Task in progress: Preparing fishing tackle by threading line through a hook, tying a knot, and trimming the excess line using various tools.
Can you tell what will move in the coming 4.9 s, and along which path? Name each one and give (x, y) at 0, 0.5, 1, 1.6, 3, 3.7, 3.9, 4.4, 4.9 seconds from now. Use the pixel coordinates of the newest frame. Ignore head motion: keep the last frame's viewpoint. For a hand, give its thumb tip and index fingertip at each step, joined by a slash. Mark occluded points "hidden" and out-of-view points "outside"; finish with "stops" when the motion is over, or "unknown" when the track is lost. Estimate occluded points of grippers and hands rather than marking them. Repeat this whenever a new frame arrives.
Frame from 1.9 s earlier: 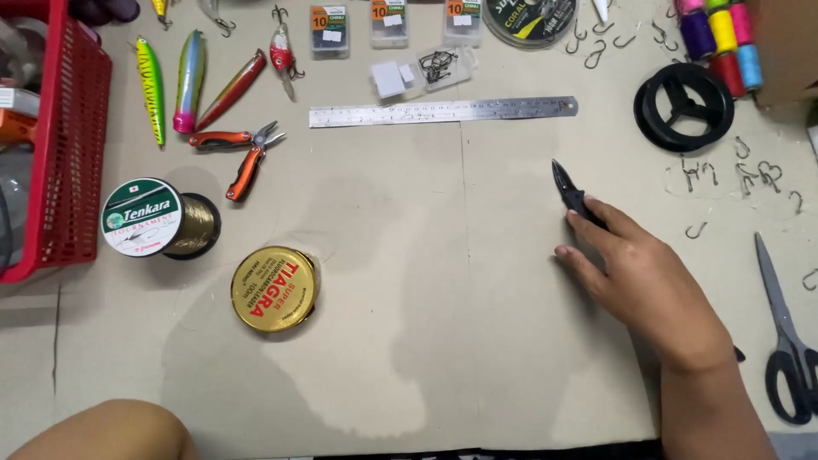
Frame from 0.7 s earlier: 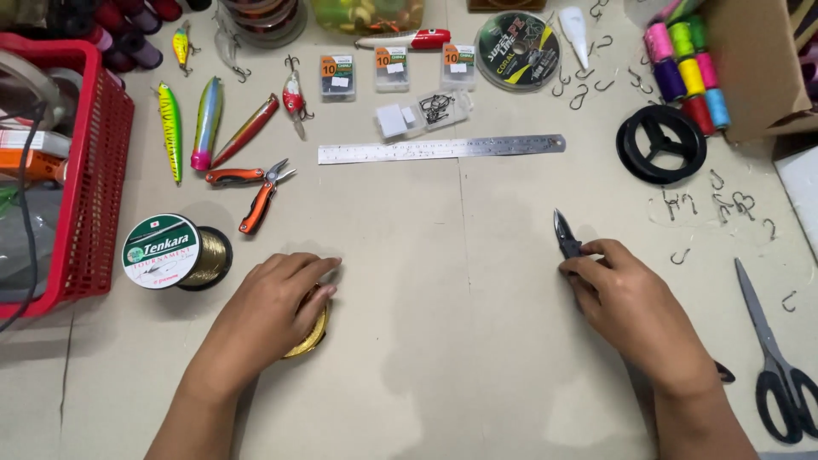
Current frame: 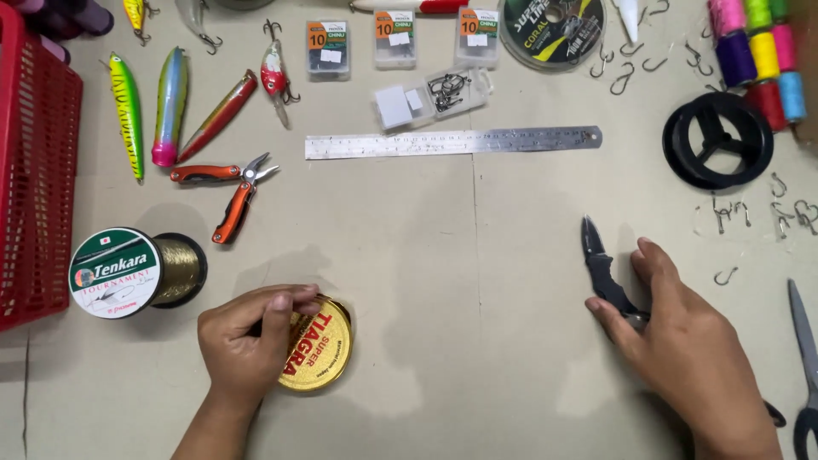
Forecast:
gold Tiagra line spool: (308, 344) (308, 344) (308, 344) (308, 344) (312, 348) (272, 351) (269, 351) (245, 360) (245, 360)
clear fishing line: hidden hidden hidden hidden hidden (481, 336) (460, 341) (516, 390) (481, 347)
left hand: (283, 293)/(307, 292) (289, 317)/(320, 316) (255, 335)/(293, 321) (188, 410)/(251, 375) (307, 418)/(344, 345) (259, 412)/(310, 343) (285, 417)/(319, 331) (493, 388)/(492, 385) (435, 329)/(440, 324)
right hand: (597, 313)/(648, 245) (600, 326)/(636, 267) (605, 327)/(640, 267) (605, 327)/(630, 324) (514, 283)/(514, 298) (640, 307)/(639, 300) (629, 316)/(632, 308) (540, 397)/(543, 390) (616, 325)/(632, 298)

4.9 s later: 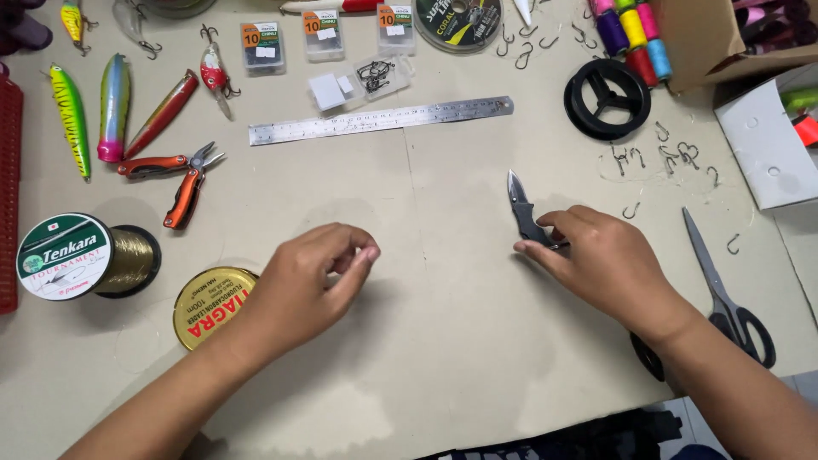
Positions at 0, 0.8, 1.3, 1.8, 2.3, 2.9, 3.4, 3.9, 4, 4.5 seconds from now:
black folding knife: (525, 218) (544, 207) (544, 207) (544, 207) (552, 203) (548, 222) stops
black fishing pliers: (644, 345) (656, 318) (669, 275) (665, 275) stops
small dark fishing hook: hidden hidden hidden hidden hidden hidden hidden (366, 51) (377, 39) (426, 216)
clear fishing line: (413, 268) (378, 237) hidden hidden hidden hidden hidden hidden hidden hidden
left hand: (370, 255)/(375, 252) (347, 212)/(345, 225) (387, 245)/(389, 260) (377, 226)/(383, 233) (358, 211)/(366, 217) (362, 221)/(370, 223) (362, 219)/(370, 224) (360, 216)/(368, 221) (359, 217)/(370, 223) (344, 217)/(357, 216)
right hand: (531, 243)/(542, 221) (638, 341)/(652, 292) (652, 286)/(672, 257) (586, 259)/(591, 230) (562, 229)/(569, 198) (413, 84)/(409, 90) (388, 67)/(377, 79) (375, 50)/(371, 54) (379, 38)/(380, 40) (440, 216)/(426, 209)

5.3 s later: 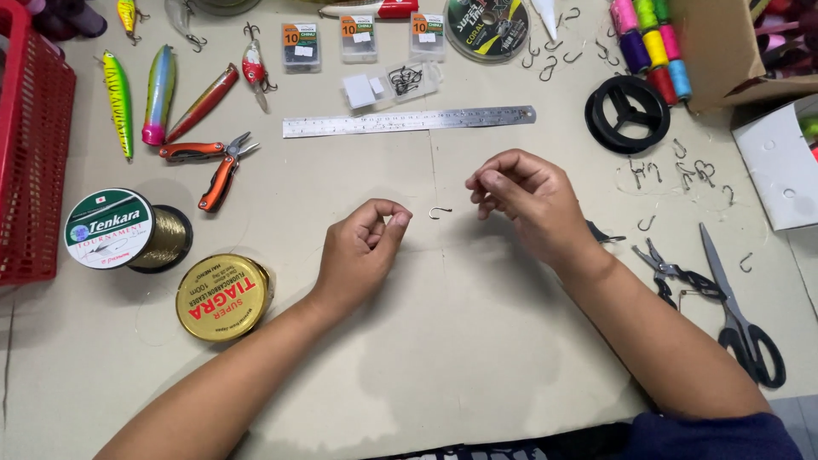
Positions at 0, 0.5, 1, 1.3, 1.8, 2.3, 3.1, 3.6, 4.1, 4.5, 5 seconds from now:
left hand: (399, 218)/(405, 219) (408, 225)/(412, 226) (400, 220)/(406, 223) (404, 223)/(410, 225) (411, 231)/(417, 232) (424, 243)/(428, 241) (434, 253)/(439, 251) (426, 247)/(428, 249) (412, 244)/(410, 247) (416, 246)/(415, 246) (426, 221)/(434, 207)
right hand: (485, 175)/(478, 173) (470, 198)/(464, 195) (497, 202)/(499, 188) (459, 227)/(455, 221) (500, 214)/(497, 211) (491, 214)/(486, 214) (453, 255)/(448, 229) (452, 269)/(442, 266) (442, 263)/(434, 246) (455, 259)/(449, 255) (487, 219)/(483, 215)

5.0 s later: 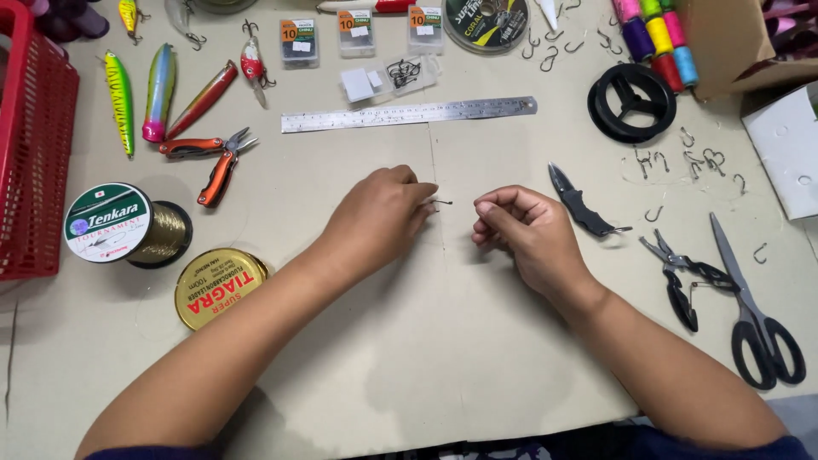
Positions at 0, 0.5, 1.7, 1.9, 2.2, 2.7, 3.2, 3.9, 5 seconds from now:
small dark fishing hook: (440, 202) (437, 203) (426, 172) (427, 171) (437, 182) (447, 184) (438, 197) (430, 197) (430, 197)
clear fishing line: hidden hidden (433, 242) (433, 241) (438, 234) (446, 217) hidden hidden hidden
left hand: (420, 211)/(428, 196) (427, 208)/(427, 203) (422, 179)/(425, 173) (422, 180)/(425, 173) (425, 188)/(433, 180) (436, 196)/(442, 186) (434, 199)/(435, 193) (414, 179)/(417, 178) (424, 183)/(429, 180)
right hand: (483, 209)/(479, 205) (478, 190)/(474, 188) (467, 190)/(462, 188) (468, 190)/(463, 188) (471, 184)/(464, 182) (471, 186)/(467, 184) (481, 179)/(479, 174) (446, 213)/(448, 212) (456, 193)/(454, 179)

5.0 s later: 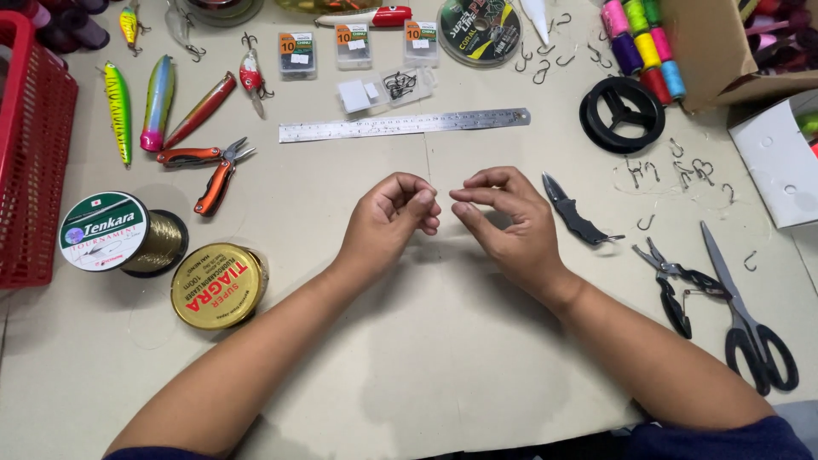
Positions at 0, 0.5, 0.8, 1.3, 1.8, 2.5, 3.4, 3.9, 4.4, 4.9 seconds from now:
clear fishing line: hidden (449, 231) (449, 233) (452, 220) (448, 218) (441, 219) (440, 231) (441, 226) (435, 216) (438, 212)
left hand: (425, 194)/(430, 191) (449, 226)/(441, 171) (448, 231)/(443, 177) (443, 230)/(447, 223) (437, 224)/(442, 222) (432, 226)/(437, 225) (431, 230)/(436, 229) (430, 231)/(433, 228) (424, 225)/(425, 221) (425, 222)/(426, 221)
right hand: (457, 204)/(455, 189) (445, 236)/(436, 220) (447, 236)/(439, 226) (455, 207)/(452, 206) (458, 211)/(455, 213) (456, 218)/(452, 224) (447, 229)/(441, 239) (449, 222)/(445, 224) (448, 204)/(441, 206) (455, 199)/(448, 200)

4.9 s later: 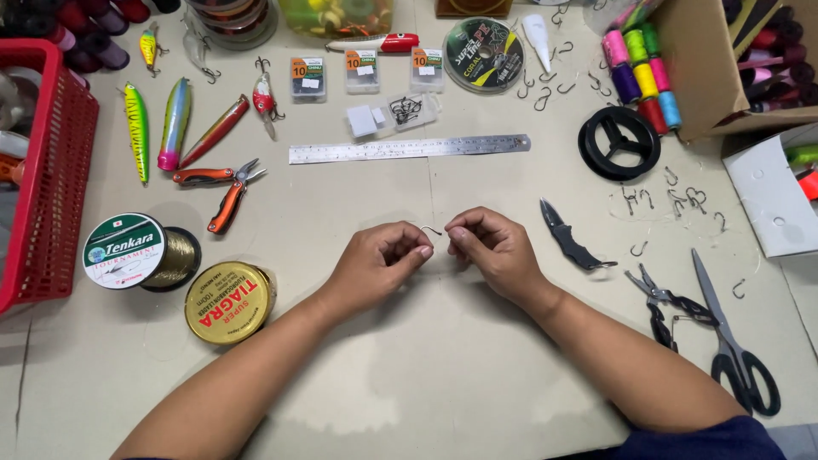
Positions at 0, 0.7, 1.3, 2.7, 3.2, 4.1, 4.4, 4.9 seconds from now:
clear fishing line: (438, 243) (434, 237) (429, 231) hidden hidden (407, 174) (386, 153) hidden
left hand: (425, 253)/(427, 251) (395, 218)/(397, 218) (421, 237)/(424, 233) (417, 239)/(422, 234) (396, 219)/(398, 218) (337, 183)/(345, 177) (303, 160)/(311, 155) (315, 147)/(321, 143)
right hand: (455, 230)/(448, 231) (438, 237)/(436, 230) (443, 229)/(439, 230) (468, 193)/(456, 198) (496, 178)/(523, 136) (472, 172)/(469, 164) (460, 147)/(455, 144) (380, 175)/(381, 146)

